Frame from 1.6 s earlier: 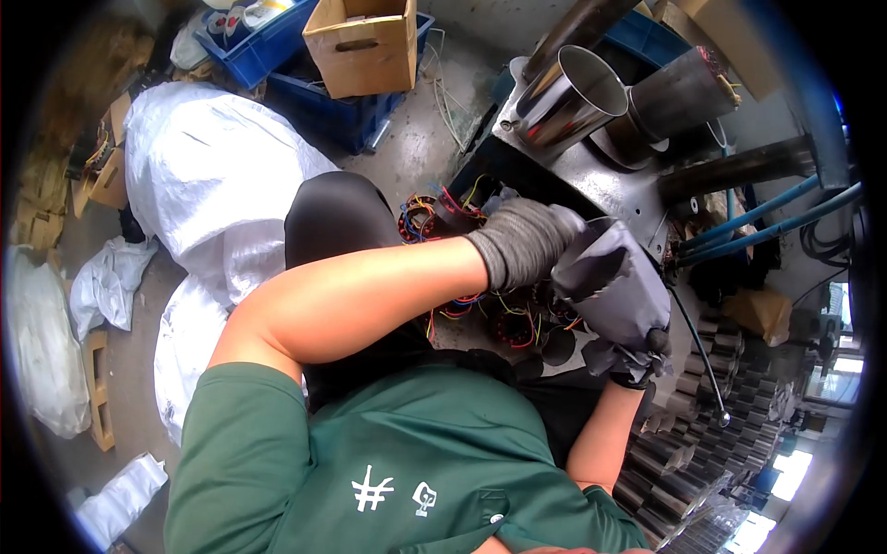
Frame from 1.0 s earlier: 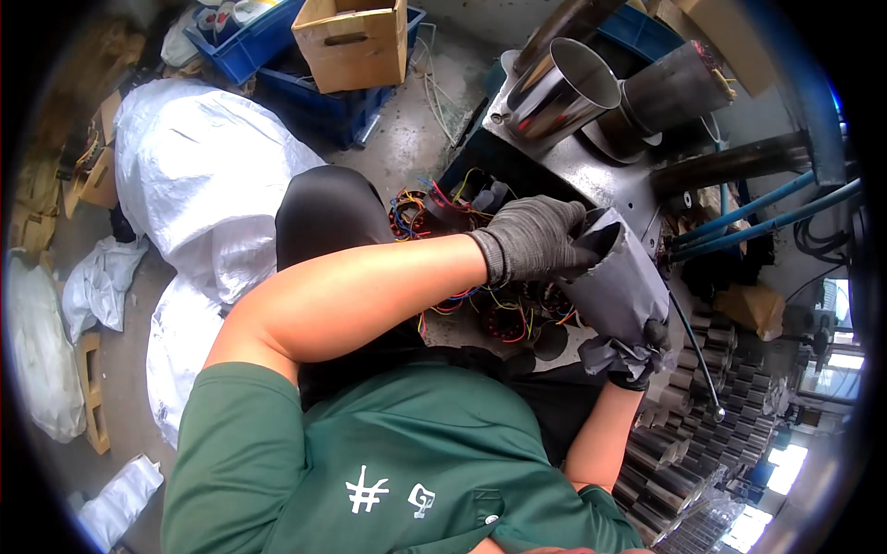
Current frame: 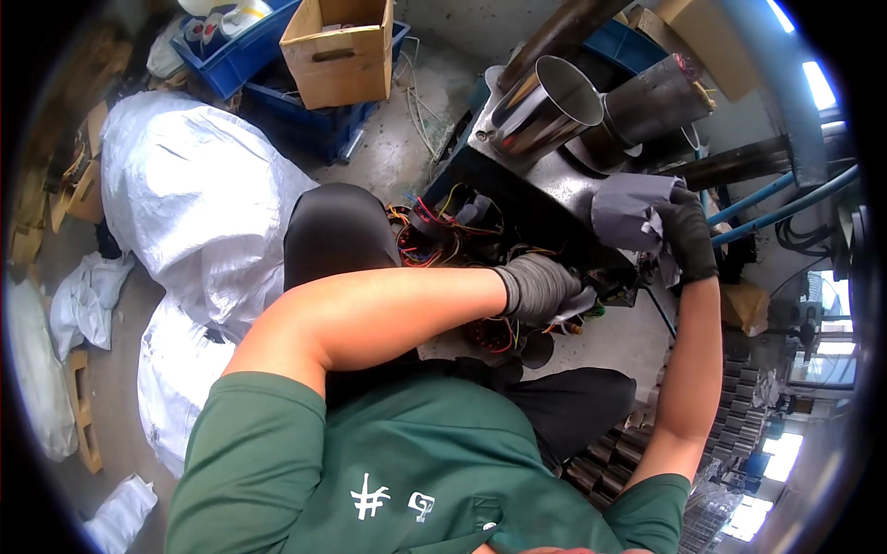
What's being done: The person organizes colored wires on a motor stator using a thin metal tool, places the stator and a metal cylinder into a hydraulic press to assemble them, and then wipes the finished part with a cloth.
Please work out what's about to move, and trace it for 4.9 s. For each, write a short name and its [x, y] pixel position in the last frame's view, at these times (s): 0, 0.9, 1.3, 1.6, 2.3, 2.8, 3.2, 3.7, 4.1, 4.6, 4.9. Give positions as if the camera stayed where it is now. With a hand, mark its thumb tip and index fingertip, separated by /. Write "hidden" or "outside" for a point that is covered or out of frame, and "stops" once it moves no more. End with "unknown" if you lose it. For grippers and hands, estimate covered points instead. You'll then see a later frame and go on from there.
purple-grey wrapping paper: [632, 213] [551, 295] [548, 277] [551, 287] [562, 289] [570, 290] [553, 302] [548, 307] [547, 327] [502, 319] [516, 320]
shiny steel cylinder sleeve: hidden hidden hidden hidden hidden hidden hidden [224, 353] [224, 108] [486, 250] [477, 272]
light grey wrapping paper: hidden hidden hidden hidden hidden hidden hidden [225, 354] [234, 110] [491, 251] [476, 271]
white woven sack with red print: [180, 377] [180, 377] [180, 377] [180, 377] [180, 377] [224, 384] [212, 377] [250, 402] stops
left hand: [550, 311]/[556, 298] [553, 280]/[561, 271] [545, 282]/[569, 241] [544, 326]/[558, 265] [507, 272]/[518, 209] [236, 345]/[234, 342] [191, 373]/[189, 373] [212, 350]/[201, 328] [181, 181]/[179, 132] [500, 249]/[505, 201] [437, 218]/[444, 203]
right hand: [659, 212]/[654, 204] [584, 288]/[570, 265] [558, 280]/[561, 257] [571, 281]/[567, 259] [575, 288]/[561, 278] [594, 280]/[578, 266] [576, 282]/[563, 272] [569, 289]/[552, 273] [573, 315]/[554, 261] [523, 290]/[503, 277] [514, 289]/[508, 283]

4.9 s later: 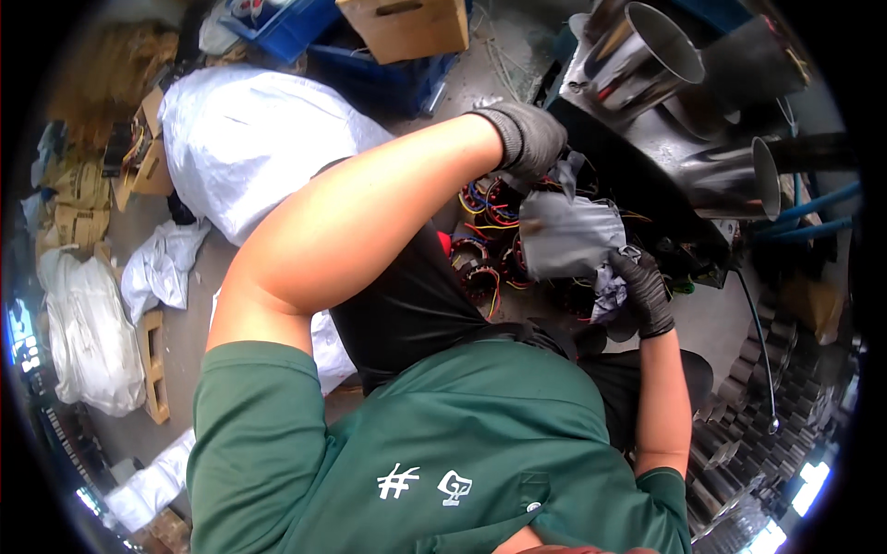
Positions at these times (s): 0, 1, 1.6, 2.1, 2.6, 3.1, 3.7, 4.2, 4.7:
purple-grey wrapping paper: [608, 292] [610, 235] [682, 118] [369, 243] hidden hidden hidden hidden hidden
shiny steel cylinder sleeve: [571, 235] [574, 214] stops
light grey wrapping paper: [571, 235] [583, 206] [678, 83] [363, 294] hidden hidden hidden hidden hidden
large white woven sack: [256, 145] [256, 145] [256, 145] [256, 145] [261, 125] [280, 163] [270, 155] [618, 351] [618, 351]
press lever with ball knob: [761, 343] [761, 343] [761, 343] [761, 343] [761, 343] [761, 343] [761, 343] [782, 328] [792, 310]
left hand: [531, 176]/[539, 160] [592, 171]/[586, 147] [665, 166]/[667, 81] [361, 259]/[370, 251] [273, 93]/[250, 64] [311, 223]/[302, 204] [333, 219]/[326, 204] [462, 49]/[471, 30] [705, 182]/[715, 158]
right hand: [609, 258]/[603, 250] [602, 242]/[608, 223] [758, 177]/[740, 141] [647, 254]/[641, 250] [633, 275]/[632, 264] [636, 284]/[637, 269] [743, 384]/[754, 377] [806, 362]/[817, 372] [826, 332]/[833, 346]

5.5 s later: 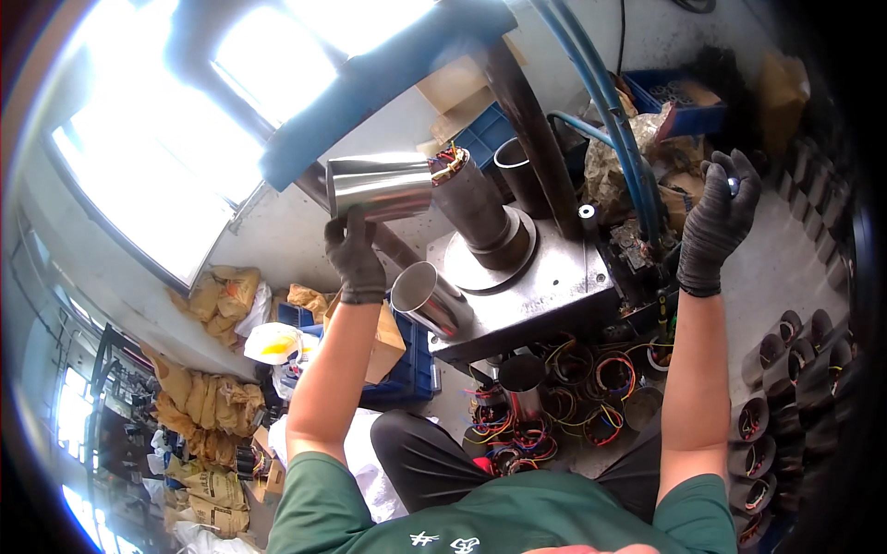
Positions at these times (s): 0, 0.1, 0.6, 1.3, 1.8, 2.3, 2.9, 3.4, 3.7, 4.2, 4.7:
shiny steel cylinder sleeve: [380, 187] [384, 177] [421, 138] [425, 141] [429, 141] [423, 151] stops
press lever with ball knob: [682, 238] [683, 241] [704, 243] [704, 244] [703, 253] [694, 312] [695, 315] [693, 312] [687, 307] [694, 290] [692, 280]
left hand: [351, 209]/[352, 211] [356, 190]/[357, 193] [386, 115]/[385, 131] [406, 118]/[397, 130] [421, 134]/[384, 122] [520, 299]/[502, 269] [518, 274]/[493, 244] [519, 269]/[492, 242] [518, 268]/[492, 241] [517, 268]/[493, 239] [519, 272]/[502, 243]
right hand: [719, 166]/[730, 151] [725, 163]/[729, 150] [731, 153]/[724, 146] [733, 156]/[724, 147] [721, 190]/[720, 180] [717, 395]/[721, 388] [728, 384]/[734, 380] [730, 384]/[735, 379] [734, 370]/[726, 356] [746, 295]/[738, 265] [752, 276]/[740, 254]

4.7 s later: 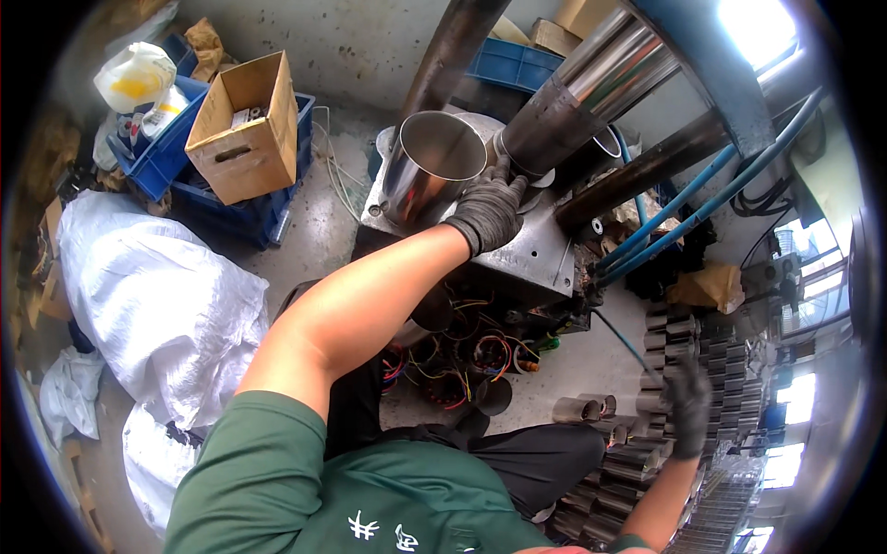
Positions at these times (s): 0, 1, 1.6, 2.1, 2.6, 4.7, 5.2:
press lever with ball knob: [628, 346] [613, 367] stops
right hand: [670, 383]/[673, 366] [614, 438]/[615, 437] [617, 433]/[618, 435] [618, 432]/[620, 435] [618, 434]/[618, 430] [628, 432]/[621, 423] [625, 434]/[619, 424]

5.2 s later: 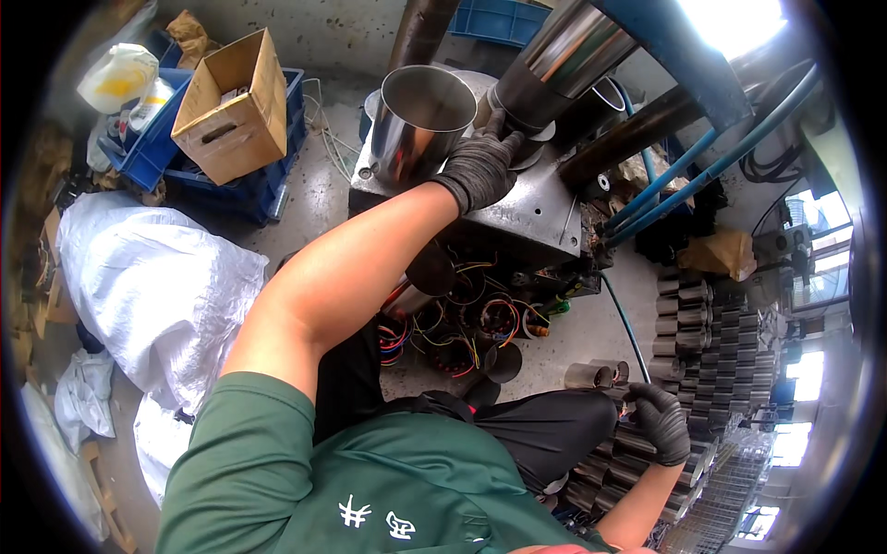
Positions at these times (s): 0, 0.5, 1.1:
press lever with ball knob: [629, 330] [631, 325] [678, 285]
left hand: [509, 173]/[521, 131] [509, 172]/[522, 130] [489, 224]/[504, 186]
right hand: [637, 402]/[630, 391] [646, 394]/[640, 381] [751, 267]/[756, 251]

